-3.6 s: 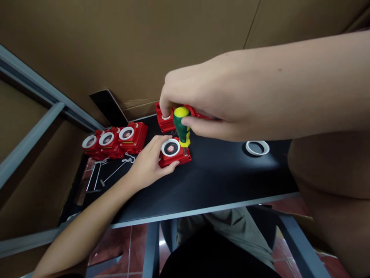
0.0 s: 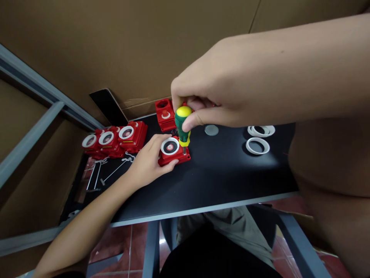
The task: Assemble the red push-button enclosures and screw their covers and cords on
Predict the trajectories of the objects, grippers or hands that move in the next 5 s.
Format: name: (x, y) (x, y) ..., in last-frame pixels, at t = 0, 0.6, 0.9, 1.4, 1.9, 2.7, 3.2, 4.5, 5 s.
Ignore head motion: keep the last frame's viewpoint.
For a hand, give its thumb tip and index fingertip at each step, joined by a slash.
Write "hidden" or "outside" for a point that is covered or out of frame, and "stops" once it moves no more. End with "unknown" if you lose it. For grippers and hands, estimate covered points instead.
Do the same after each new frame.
right hand: (185, 122)/(194, 114) (170, 128)/(201, 107) (169, 119)/(193, 103) (167, 124)/(189, 111) unknown

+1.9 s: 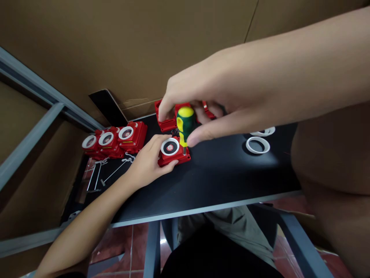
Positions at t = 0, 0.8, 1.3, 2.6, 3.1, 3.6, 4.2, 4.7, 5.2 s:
green and yellow screwdriver: (183, 129) (181, 126) (182, 130) (187, 130) (185, 129) (177, 102) (197, 124) (191, 142) (190, 143)
red push-button enclosure with white ring: (174, 152) (174, 152) (174, 152) (174, 152) (174, 152) (174, 154) (174, 160) (175, 164) (179, 163)
left hand: (176, 159)/(173, 139) (176, 160)/(172, 139) (176, 160)/(173, 139) (175, 159)/(172, 138) (175, 159)/(172, 138) (174, 165)/(173, 142) (172, 170)/(175, 146) (175, 172)/(179, 151) (181, 177)/(180, 150)

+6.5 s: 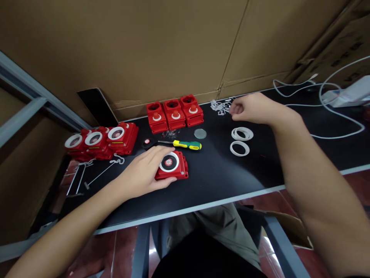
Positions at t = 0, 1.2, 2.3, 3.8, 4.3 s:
green and yellow screwdriver: (183, 144) (183, 144) (192, 129) (190, 120) (189, 117)
right hand: (235, 119)/(229, 118) (183, 158)/(184, 158) (191, 129)/(192, 125) (180, 80)/(187, 121) (181, 72)/(180, 116)

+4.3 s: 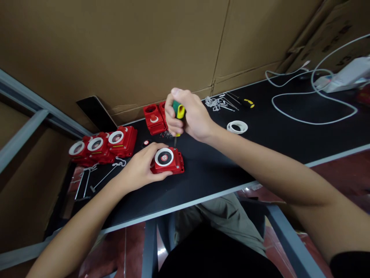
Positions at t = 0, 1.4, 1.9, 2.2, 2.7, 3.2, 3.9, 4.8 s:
green and yellow screwdriver: (179, 116) (175, 124) (173, 125) (172, 126) (171, 127) (173, 127) (176, 127) hidden
right hand: (167, 76)/(172, 116) (154, 128)/(192, 121) unknown

